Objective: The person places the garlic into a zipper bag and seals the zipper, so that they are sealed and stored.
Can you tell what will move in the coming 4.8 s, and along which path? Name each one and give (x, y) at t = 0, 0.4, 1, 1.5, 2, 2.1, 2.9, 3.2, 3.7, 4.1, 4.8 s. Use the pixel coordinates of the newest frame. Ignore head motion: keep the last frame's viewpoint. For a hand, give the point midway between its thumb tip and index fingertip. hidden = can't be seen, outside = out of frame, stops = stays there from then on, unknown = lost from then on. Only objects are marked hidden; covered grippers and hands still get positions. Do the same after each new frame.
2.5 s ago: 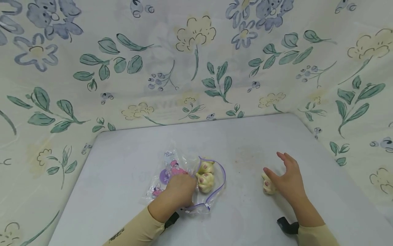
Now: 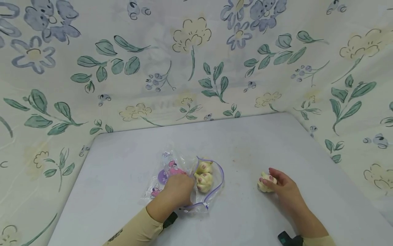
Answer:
garlic bulb: (266, 182) (264, 183) (252, 182) (231, 183) (222, 186) (221, 186) (217, 186) (215, 190) (210, 194) (209, 193) (211, 198)
right hand: (255, 173) (251, 177) (241, 177) (222, 180) (213, 183) (213, 183) (208, 184) (207, 187) (200, 191) (200, 189) (200, 193)

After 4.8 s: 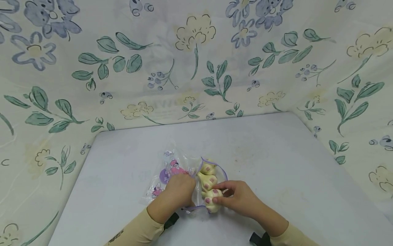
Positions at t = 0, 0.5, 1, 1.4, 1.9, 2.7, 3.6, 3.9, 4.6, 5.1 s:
garlic bulb: (213, 199) (207, 197) (199, 198) (199, 197) (200, 195) (195, 195) (193, 190) (194, 191) (197, 198) (196, 200)
left hand: (181, 198) (182, 197) (181, 195) (181, 195) (181, 195) (179, 183) (177, 177) (177, 179) (179, 189) (176, 205)
right hand: (202, 194) (196, 192) (193, 201) (195, 203) (195, 198) (193, 202) (187, 196) (213, 171) (210, 178) (212, 180)

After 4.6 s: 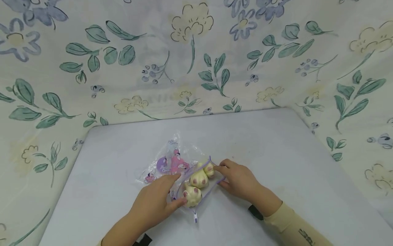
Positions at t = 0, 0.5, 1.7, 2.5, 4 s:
clear zipper bag with pink and purple print: (184, 174) (186, 172) (193, 166) (199, 164) (204, 160)
garlic bulb: (192, 195) (192, 198) (187, 188) (188, 187) hidden
garlic bulb: (199, 179) (199, 180) (201, 177) (205, 176) (208, 175)
garlic bulb: (208, 169) (211, 170) (215, 172) (220, 174) (221, 174)
left hand: (174, 187) (171, 203) (166, 203) (157, 198) (156, 190)
right hand: (207, 175) (208, 177) (214, 166) (223, 174) (161, 188)

